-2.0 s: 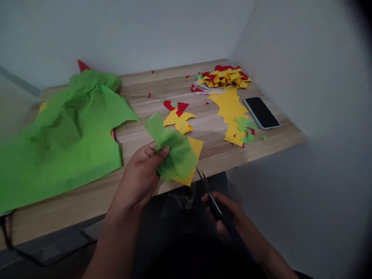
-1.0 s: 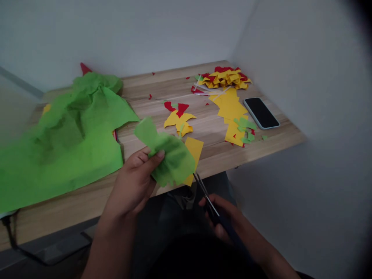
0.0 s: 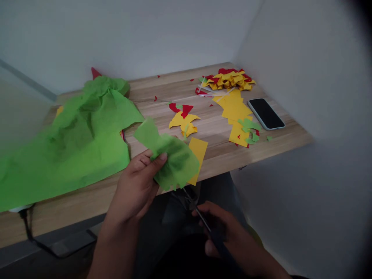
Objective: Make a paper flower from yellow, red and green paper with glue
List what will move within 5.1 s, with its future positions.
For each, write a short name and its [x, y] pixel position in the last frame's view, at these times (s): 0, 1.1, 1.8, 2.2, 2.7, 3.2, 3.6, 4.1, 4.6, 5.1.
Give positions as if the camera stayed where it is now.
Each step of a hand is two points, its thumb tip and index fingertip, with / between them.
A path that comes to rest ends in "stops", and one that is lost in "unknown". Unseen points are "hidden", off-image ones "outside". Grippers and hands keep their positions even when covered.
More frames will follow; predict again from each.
small green paper piece: [173, 160] [165, 157] [166, 158] [164, 149] [164, 157] [174, 143] [181, 133] [181, 133] [181, 133] [176, 153]
dark-handled scissors: [203, 220] [204, 208] [209, 204] [225, 173] [213, 120] [219, 120] stops
curved red paper piece: [174, 108] [174, 108] [174, 108] [174, 108] [174, 108] [174, 108] [174, 108] [170, 108] [165, 113] [166, 114]
triangular red paper piece: [187, 110] [187, 110] [187, 110] [187, 110] [187, 110] [187, 110] [187, 110] [182, 108] [176, 114] [176, 114]
left hand: [171, 154]/[170, 153] [167, 153]/[167, 143] [167, 154]/[168, 145] [152, 140]/[159, 139] [170, 146]/[167, 151] unknown
right hand: [201, 253]/[195, 221] [199, 237]/[192, 208] [202, 229]/[198, 207] [221, 184]/[220, 167] [216, 124]/[216, 119] [183, 130]/[171, 112] [189, 85]/[186, 85] [184, 120]/[178, 119] [199, 127]/[190, 128] [197, 144]/[193, 137]

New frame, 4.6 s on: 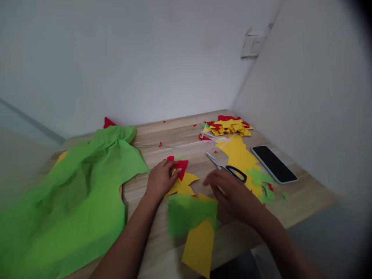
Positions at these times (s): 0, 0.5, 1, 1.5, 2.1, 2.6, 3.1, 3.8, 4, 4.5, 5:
small green paper piece: [189, 214] [186, 222] [184, 214] [190, 199] [189, 191] [166, 176] [195, 148] [201, 154] stops
yellow paper rectangle: [200, 240] [200, 240] [204, 240] [233, 189] [256, 150] stops
yellow paper flower cutout: [184, 184] [184, 184] [184, 184] [184, 184] [184, 184] [184, 184] [183, 185] [185, 207] stops
curved red paper piece: [171, 160] [173, 161] [173, 161] [173, 161] [173, 161] [173, 161] [173, 161] [180, 164] [173, 159] [176, 184] [175, 185]
triangular red paper piece: [182, 167] [182, 167] [182, 167] [182, 167] [182, 167] [182, 167] [182, 167] [189, 166] [187, 164] [184, 175] [186, 186]
left hand: [179, 168]/[177, 163] [198, 213]/[198, 201] [193, 196]/[193, 197] [188, 190]/[194, 181] [179, 183]/[183, 160] [160, 167]/[163, 157] [175, 175]/[171, 164] [180, 166]/[181, 165] [178, 167]/[177, 168] [177, 190]/[179, 191] [176, 200]/[176, 200]
right hand: [210, 186]/[201, 185] [208, 204]/[203, 194] [218, 278]/[203, 272] unknown

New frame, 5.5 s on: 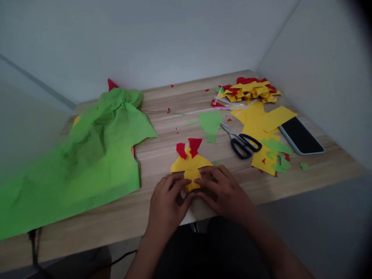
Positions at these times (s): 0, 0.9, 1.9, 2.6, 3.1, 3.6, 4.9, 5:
left hand: [192, 194]/[190, 183] [189, 192]/[187, 188] [185, 163]/[188, 159] unknown
right hand: [199, 193]/[194, 184] [203, 190]/[201, 189] [200, 158]/[194, 156] [209, 147]/[206, 144] [210, 147]/[209, 145] [213, 145]/[212, 143] outside/[181, 237] outside/[181, 232]

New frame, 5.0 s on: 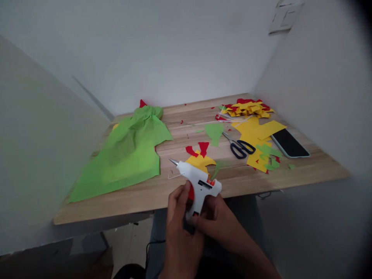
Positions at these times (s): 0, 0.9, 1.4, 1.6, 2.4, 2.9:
white hot glue gun: [198, 185] [195, 189] [225, 177] [248, 167] [210, 117] [191, 121]
left hand: [199, 214]/[189, 184] [194, 204]/[185, 194] [195, 188]/[194, 190] [182, 137]/[181, 139] [175, 130]/[176, 136] [184, 136]/[177, 147]
right hand: [189, 221]/[190, 193] [191, 230]/[182, 200] [217, 190]/[209, 196] [241, 171]/[233, 177] [205, 118]/[203, 124] [191, 132]/[188, 135]

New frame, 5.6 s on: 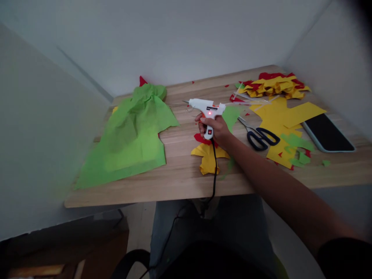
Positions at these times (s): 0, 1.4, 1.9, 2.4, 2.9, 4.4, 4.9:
curved red paper piece: [200, 139] [200, 139] [200, 139] [200, 139] [206, 142] [200, 146] [197, 147]
white hot glue gun: [208, 111] [207, 110] [209, 108] [255, 137] [231, 146] [227, 149] [230, 151]
right hand: [201, 119]/[198, 120] [200, 118]/[197, 120] [202, 116]/[198, 118] [247, 139]/[239, 146] [225, 151]/[231, 160] [219, 155]/[224, 163] [220, 150]/[221, 159]

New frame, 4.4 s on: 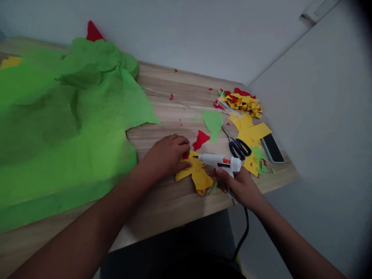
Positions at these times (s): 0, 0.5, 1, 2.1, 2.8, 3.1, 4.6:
white hot glue gun: [221, 163] [225, 165] [224, 160] [214, 157] [230, 161] hidden [232, 162]
left hand: [189, 164]/[185, 157] [188, 162]/[186, 153] [187, 161]/[190, 151] stops
right hand: [215, 170]/[216, 177] [218, 166]/[211, 172] [218, 167]/[220, 177] [210, 164]/[217, 174] [225, 163]/[229, 179] unknown

